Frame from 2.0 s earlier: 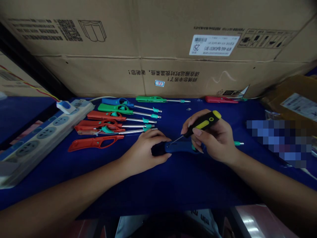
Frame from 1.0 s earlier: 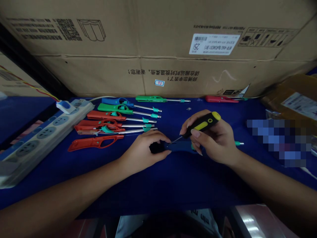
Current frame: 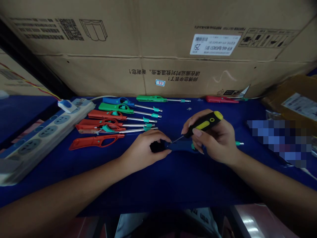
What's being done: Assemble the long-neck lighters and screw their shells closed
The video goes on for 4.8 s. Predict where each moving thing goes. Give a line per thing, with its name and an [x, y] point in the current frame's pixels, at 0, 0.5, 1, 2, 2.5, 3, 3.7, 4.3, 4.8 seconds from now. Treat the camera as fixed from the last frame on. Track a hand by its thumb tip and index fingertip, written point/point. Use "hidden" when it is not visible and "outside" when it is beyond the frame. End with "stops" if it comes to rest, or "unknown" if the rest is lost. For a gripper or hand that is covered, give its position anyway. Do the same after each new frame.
black and yellow screwdriver: [201, 125] [199, 125] [179, 119] [177, 120] [181, 118] [176, 117] [180, 118] [181, 120] [180, 123]
right hand: [193, 132]/[192, 126] [191, 132]/[189, 125] [180, 127]/[165, 101] [177, 126]/[160, 101] [178, 121]/[169, 98] [178, 121]/[164, 94] [184, 119]/[171, 89] [186, 117]/[172, 101] [180, 126]/[168, 101]

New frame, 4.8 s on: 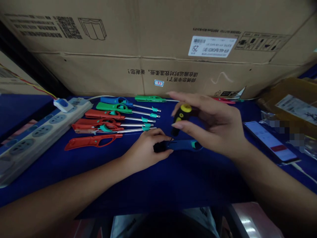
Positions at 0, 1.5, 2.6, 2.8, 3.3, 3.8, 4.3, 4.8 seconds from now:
right hand: [179, 124]/[168, 98] [184, 124]/[165, 114] [183, 124]/[170, 109] [181, 117]/[175, 104] [184, 119]/[174, 103] [181, 122]/[177, 108] [185, 125]/[163, 106] [180, 128]/[167, 111]

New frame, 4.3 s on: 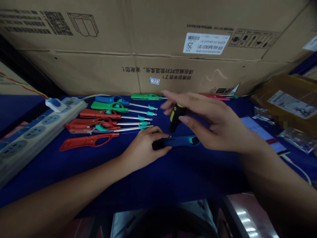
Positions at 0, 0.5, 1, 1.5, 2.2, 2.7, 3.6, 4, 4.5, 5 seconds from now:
black and yellow screwdriver: [175, 118] [173, 121] [211, 82] [188, 113] [188, 116] stops
blue long-neck lighter: [187, 141] [186, 144] [177, 145] [178, 145] [175, 134] [170, 136] [173, 125] [204, 108] [216, 108] [215, 105]
left hand: [170, 147]/[172, 138] [170, 148]/[171, 139] [158, 153]/[161, 142] [163, 150]/[167, 142] [162, 142]/[168, 131] [162, 142]/[166, 135] [161, 138]/[163, 121] [177, 123]/[182, 114] [214, 101]/[214, 95] unknown
right hand: [180, 122]/[157, 103] [175, 125]/[162, 108] [208, 87]/[216, 73] [191, 115]/[186, 112] [197, 129]/[190, 130] [184, 130]/[179, 134] [179, 126]/[170, 120] [209, 110]/[202, 106] [218, 107]/[220, 102] unknown

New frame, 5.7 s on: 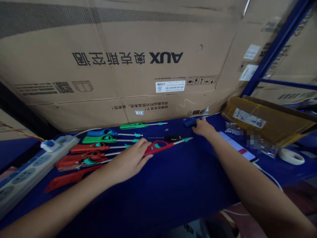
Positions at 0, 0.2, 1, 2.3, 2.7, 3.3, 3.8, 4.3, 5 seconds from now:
crimson lighter cover half: [156, 147] [160, 168] [147, 159] [145, 156] stops
crimson lighter base half: [156, 151] [161, 172] [156, 176] [153, 169] [152, 166] [152, 166] [152, 167] stops
lighter inner mechanism with metal neck: [174, 143] [173, 166] [164, 171] [164, 170] hidden hidden hidden hidden hidden
left hand: [152, 155]/[154, 148] [154, 178]/[158, 167] [143, 162]/[147, 152] [148, 174]/[149, 167] [147, 171]/[149, 163] [147, 172]/[150, 163] [148, 173]/[151, 164] [148, 172]/[151, 164] [148, 173]/[149, 168]
right hand: [192, 126]/[194, 122] [188, 121]/[187, 119] [163, 153]/[159, 153] [164, 169]/[168, 167] [164, 164]/[164, 161] [165, 162]/[162, 160] [164, 165]/[163, 161] [164, 166]/[162, 166] [164, 166]/[159, 167]

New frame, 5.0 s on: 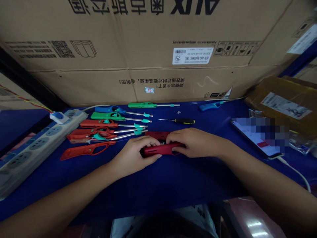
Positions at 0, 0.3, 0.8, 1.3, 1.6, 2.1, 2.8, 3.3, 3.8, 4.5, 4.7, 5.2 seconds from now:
crimson lighter base half: [163, 150] [163, 150] [165, 151] [168, 157] [167, 157] [166, 154] [164, 155] [166, 155] [165, 153] [170, 163] stops
lighter inner mechanism with metal neck: hidden hidden [171, 145] [169, 151] [171, 154] [170, 151] [168, 151] [167, 147] [173, 142] [173, 141] [173, 141] [170, 142]
left hand: [159, 154]/[160, 149] [159, 154]/[162, 147] [157, 153]/[162, 150] [158, 156]/[161, 157] [159, 156]/[161, 151] [159, 153]/[158, 152] [159, 151]/[159, 149] [161, 157]/[161, 146] [156, 145]/[159, 142] [163, 168]/[162, 157] [154, 146]/[154, 142] [154, 146]/[153, 143]
right hand: [175, 149]/[170, 149] [174, 149]/[169, 149] [178, 151]/[177, 151] [178, 150]/[177, 152] [181, 159]/[182, 158] [182, 151]/[181, 153] [174, 154]/[171, 153] [174, 149]/[171, 149] [189, 143]/[187, 144] [181, 134]/[180, 136] [180, 136]/[182, 136] [174, 141]/[178, 140]

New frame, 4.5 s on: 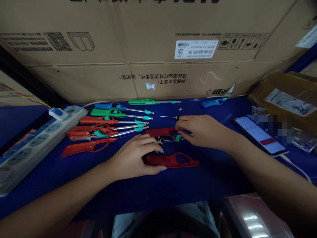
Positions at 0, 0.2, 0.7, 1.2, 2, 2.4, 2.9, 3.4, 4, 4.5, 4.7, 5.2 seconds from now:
crimson lighter base half: [172, 161] [172, 162] [172, 162] [172, 162] [172, 162] [172, 162] [172, 162] [172, 162] [168, 155] [164, 151] stops
lighter inner mechanism with metal neck: [174, 139] [174, 139] [172, 140] [172, 143] [169, 140] [168, 139] [173, 139] [172, 146] [175, 145] [170, 149] [170, 148] [168, 146]
left hand: [165, 166]/[164, 154] [156, 143]/[155, 139] [155, 144]/[155, 141] [159, 148]/[158, 146] [157, 143]/[156, 142] [158, 141]/[158, 138] [157, 140]/[159, 137] [162, 151]/[166, 149] [156, 160]/[159, 144] [158, 156]/[159, 148] [159, 156]/[159, 147] [159, 152]/[165, 150]
right hand: [182, 131]/[181, 133] [182, 133]/[183, 134] [176, 138]/[179, 137] [179, 127]/[179, 128] [171, 140]/[169, 139] [172, 142]/[167, 139] [186, 142]/[182, 142] [171, 154]/[165, 145] [173, 150]/[166, 150] [167, 153]/[163, 151] [168, 155]/[160, 148] [170, 148]/[166, 146]

